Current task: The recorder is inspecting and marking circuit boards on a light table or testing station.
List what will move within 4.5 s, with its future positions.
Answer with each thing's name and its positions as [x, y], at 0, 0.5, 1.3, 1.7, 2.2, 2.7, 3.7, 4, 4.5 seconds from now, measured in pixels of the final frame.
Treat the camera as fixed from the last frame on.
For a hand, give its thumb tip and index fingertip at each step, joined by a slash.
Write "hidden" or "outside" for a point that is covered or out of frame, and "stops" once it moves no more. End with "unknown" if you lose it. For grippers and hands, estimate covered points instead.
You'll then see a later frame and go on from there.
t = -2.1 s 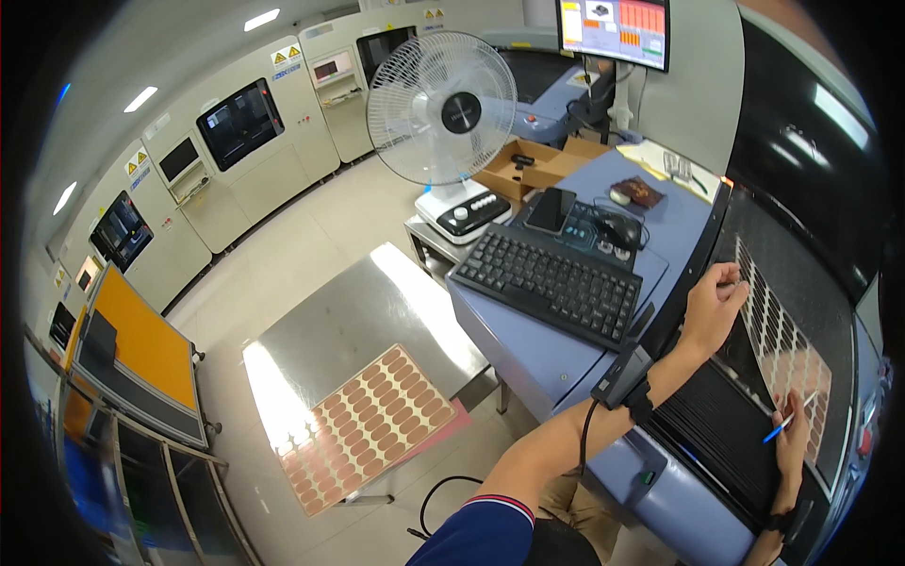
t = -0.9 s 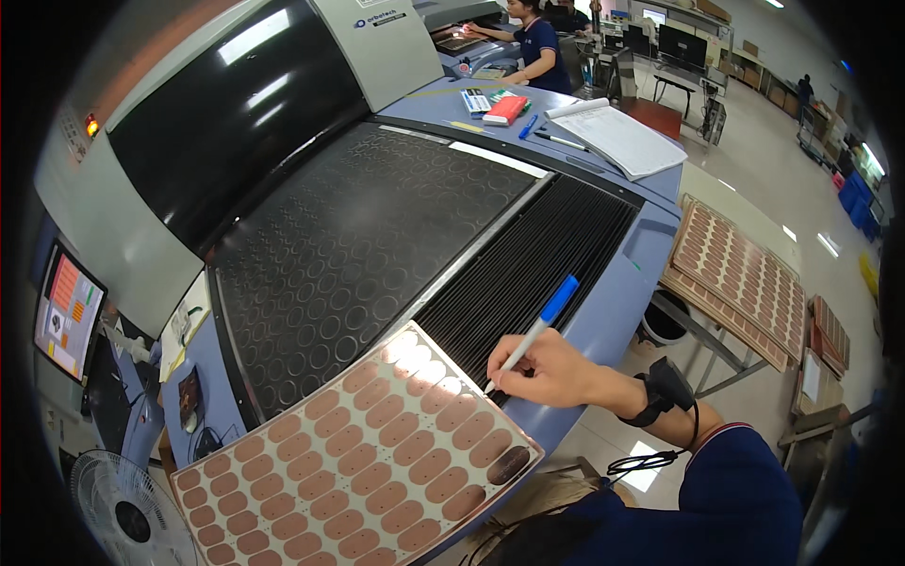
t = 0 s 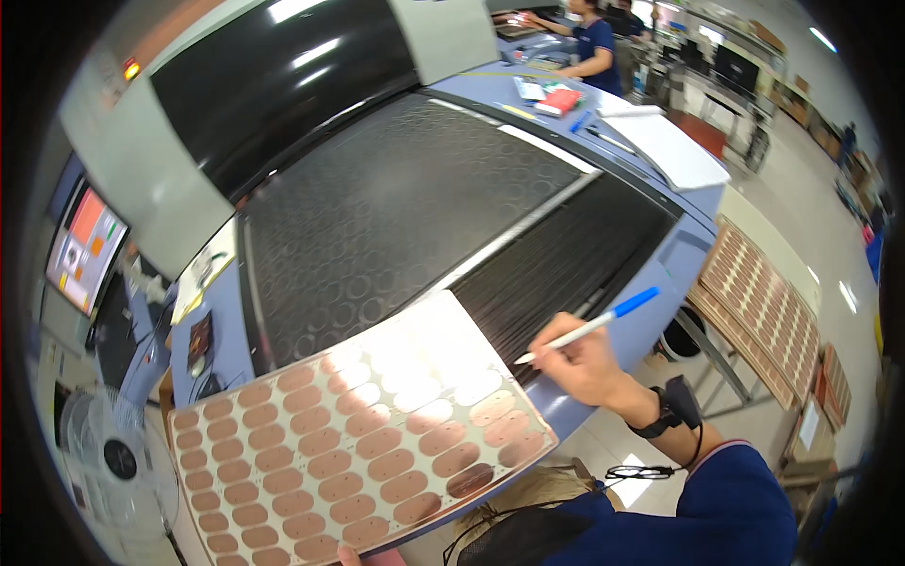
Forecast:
copper oval-patterned circuit board: [353, 441] outside outside outside stops
copper oval-patterned circuit board: [764, 304] [764, 304] [764, 304] [764, 304] [770, 315] [859, 219] [487, 67] [380, 230] [355, 271]
white marker pen with blue cap: [588, 325] [628, 290] [689, 258] [765, 297] [748, 378] [842, 300] [699, 228] [464, 295] [436, 334]
left hand: [346, 541]/[322, 523] outside outside outside unknown
right hand: [536, 353]/[537, 352] [594, 300]/[589, 301] [679, 260]/[668, 256] [766, 303]/[772, 293] [755, 382]/[757, 364] [846, 293]/[849, 282] [629, 157]/[623, 148] [431, 272]/[412, 263] [410, 357]/[394, 310]

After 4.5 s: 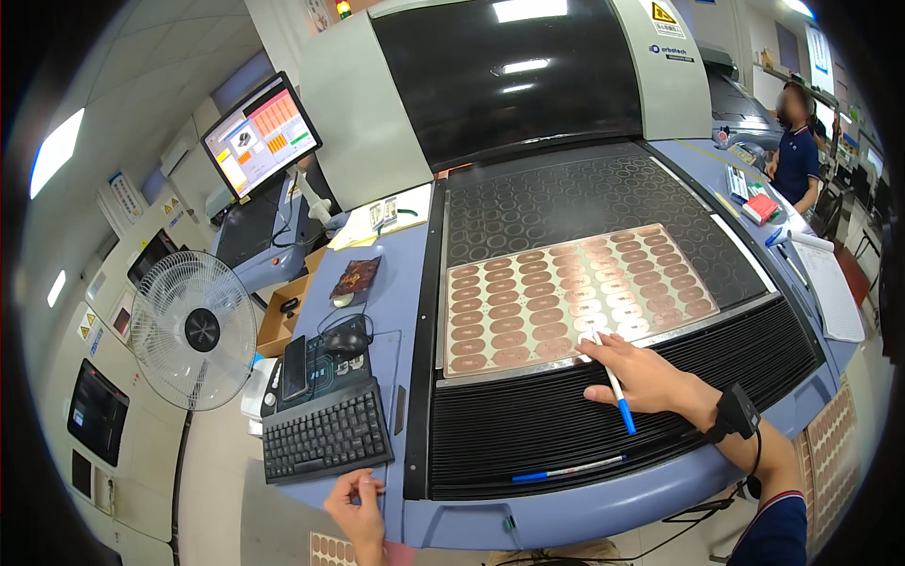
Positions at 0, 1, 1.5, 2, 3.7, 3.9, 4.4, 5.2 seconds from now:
copper oval-patterned circuit board: [577, 299] [577, 301] [572, 298] [550, 308] stops
white marker pen with blue cap: [615, 385] [675, 345] [668, 343] [648, 335] [621, 369] [636, 387] [652, 392] [604, 368]
left hand: [364, 476]/[369, 473] [479, 392]/[455, 371] [353, 460]/[321, 440] [435, 398]/[451, 382] outside outside outside [265, 476]/[299, 460]
right hand: [587, 395]/[586, 347] [659, 342]/[670, 324] [656, 342]/[668, 324] [627, 334]/[630, 300] [586, 344]/[577, 342] [595, 356]/[588, 354] [625, 364]/[616, 359] [566, 348]/[556, 347]

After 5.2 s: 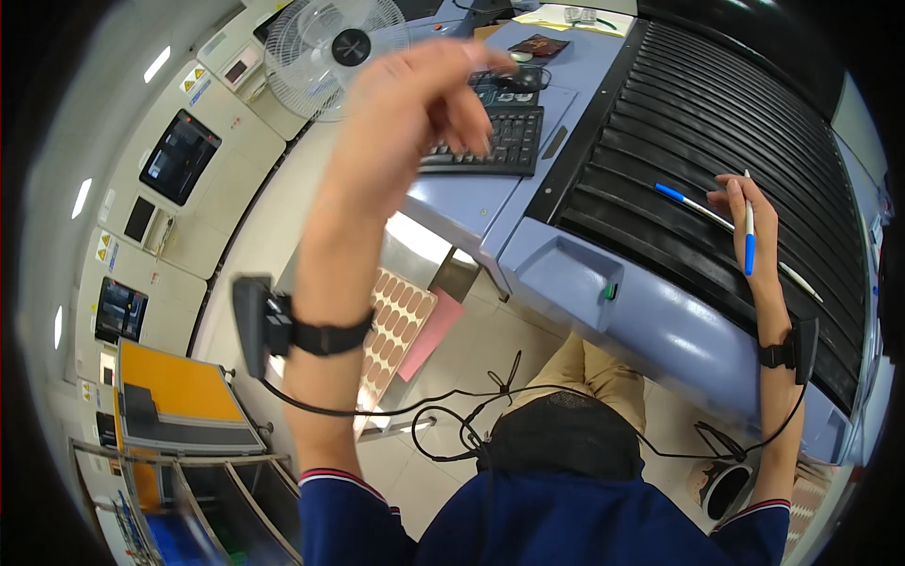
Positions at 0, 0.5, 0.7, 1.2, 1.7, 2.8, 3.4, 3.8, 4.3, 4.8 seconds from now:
copper oval-patterned circuit board: [725, 152] [725, 152] [725, 152] [725, 152] [725, 152] [725, 152] [725, 152] [725, 152] [728, 156] [820, 99]
white marker pen with blue cap: [749, 224] [752, 235] [750, 237] [749, 236] [759, 219] [760, 222] [779, 213] [787, 218] [769, 245] [872, 219]
left hand: [478, 51]/[507, 72] [692, 176]/[692, 175] [672, 172]/[672, 176] [679, 181]/[671, 172] [661, 163]/[652, 159] [649, 153]/[641, 149] [633, 134]/[625, 132] [632, 134]/[626, 116] [657, 143]/[641, 123] [668, 117]/[645, 79]
right hand: [733, 179]/[720, 180] [744, 195]/[738, 191] [743, 196]/[740, 190] [741, 198]/[736, 194] [754, 181]/[747, 178] [752, 192]/[758, 181] [774, 197]/[782, 173] [782, 206]/[791, 178] [758, 235]/[765, 208] [862, 179]/[862, 162]

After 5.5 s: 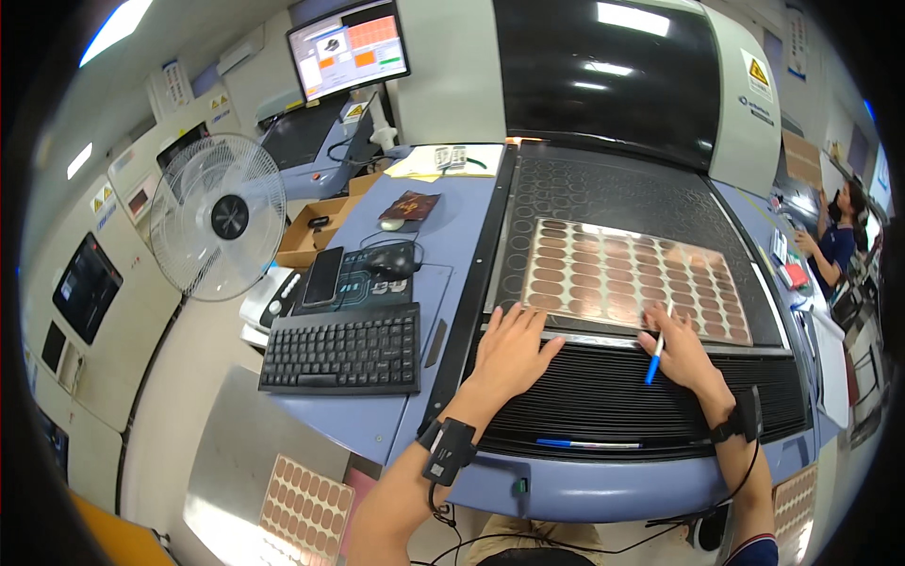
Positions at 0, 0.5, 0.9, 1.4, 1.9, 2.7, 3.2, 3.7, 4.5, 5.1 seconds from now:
white marker pen with blue cap: [658, 350] [649, 366] [641, 366] [638, 361] [644, 396] [640, 406] [649, 404] [647, 404] [622, 408] [652, 401]
left hand: [559, 341]/[539, 310] [536, 344]/[514, 318] [440, 350]/[413, 322] [391, 340]/[393, 334] [595, 360]/[592, 351] [597, 376]/[600, 370] [606, 375]/[607, 368] [606, 378]/[606, 374] [586, 388]/[590, 381] [610, 380]/[607, 374]
right hand: [645, 337]/[651, 313] [628, 371]/[635, 340] [621, 374]/[626, 339] [621, 367]/[627, 335] [619, 398]/[615, 357] [615, 406]/[612, 376] [623, 403]/[620, 374] [622, 401]/[620, 376] [605, 402]/[608, 390] [629, 395]/[625, 377]

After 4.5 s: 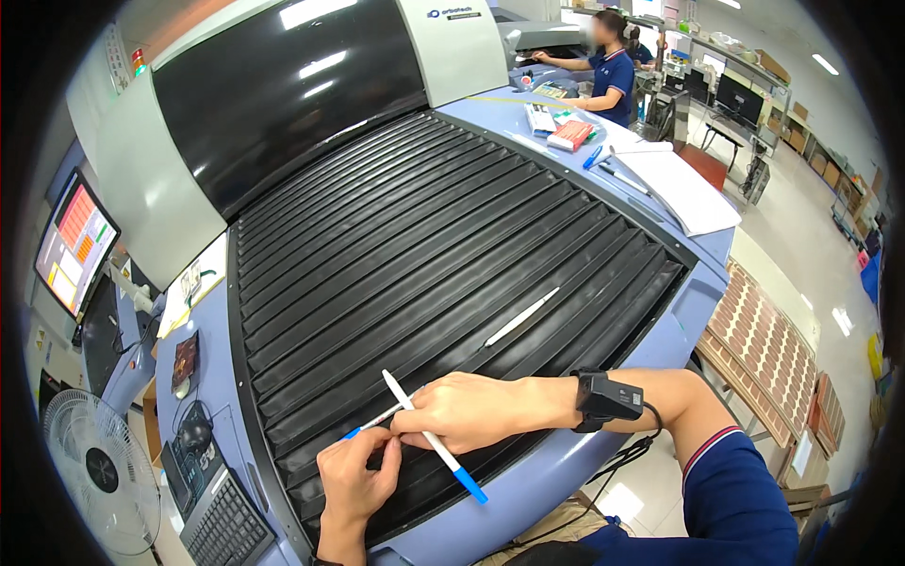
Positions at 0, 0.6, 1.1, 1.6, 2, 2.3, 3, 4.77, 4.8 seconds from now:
white marker pen with blue cap: [434, 439] [459, 413] [472, 390] [473, 391] [466, 398] [469, 398] [467, 370] [447, 323] [447, 331]
left hand: [390, 440]/[385, 435] [402, 420]/[394, 419] [407, 409]/[395, 405] [412, 405]/[400, 397] [408, 409]/[397, 405] [406, 410]/[397, 406] [308, 385]/[310, 389] [250, 414]/[221, 400] [262, 418]/[232, 402]
right hand: [411, 448]/[407, 433] [435, 418]/[414, 409] [438, 387]/[423, 380] [436, 389]/[422, 382] [432, 395]/[418, 389] [438, 394]/[417, 390] [430, 360]/[414, 353] [419, 334]/[417, 314] [417, 326]/[419, 310]

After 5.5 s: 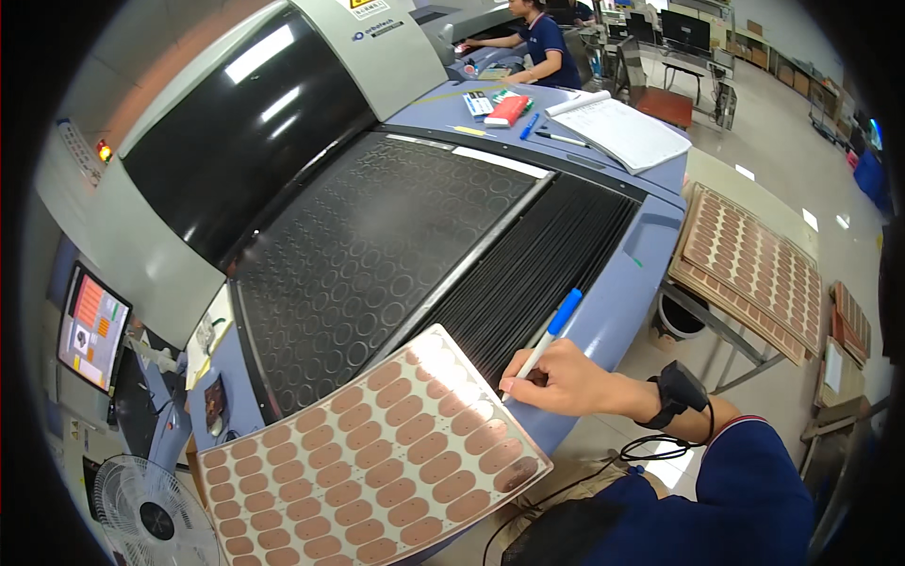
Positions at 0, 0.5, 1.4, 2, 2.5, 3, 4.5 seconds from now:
copper oval-patterned circuit board: [371, 460] [374, 465] outside outside hidden hidden hidden
copper oval-patterned circuit board: [754, 266] [754, 266] [754, 266] [754, 266] [744, 257] [770, 242] [326, 326]
white marker pen with blue cap: [542, 345] [555, 369] [612, 302] [630, 292] [760, 290] [794, 316] [418, 350]
left hand: [344, 565]/outside outside outside outside outside unknown
right hand: [508, 389]/[502, 384] [517, 406]/[519, 405] [590, 313]/[583, 316] [612, 299]/[604, 303] [764, 291]/[771, 274] [794, 304]/[795, 295] [400, 358]/[386, 333]

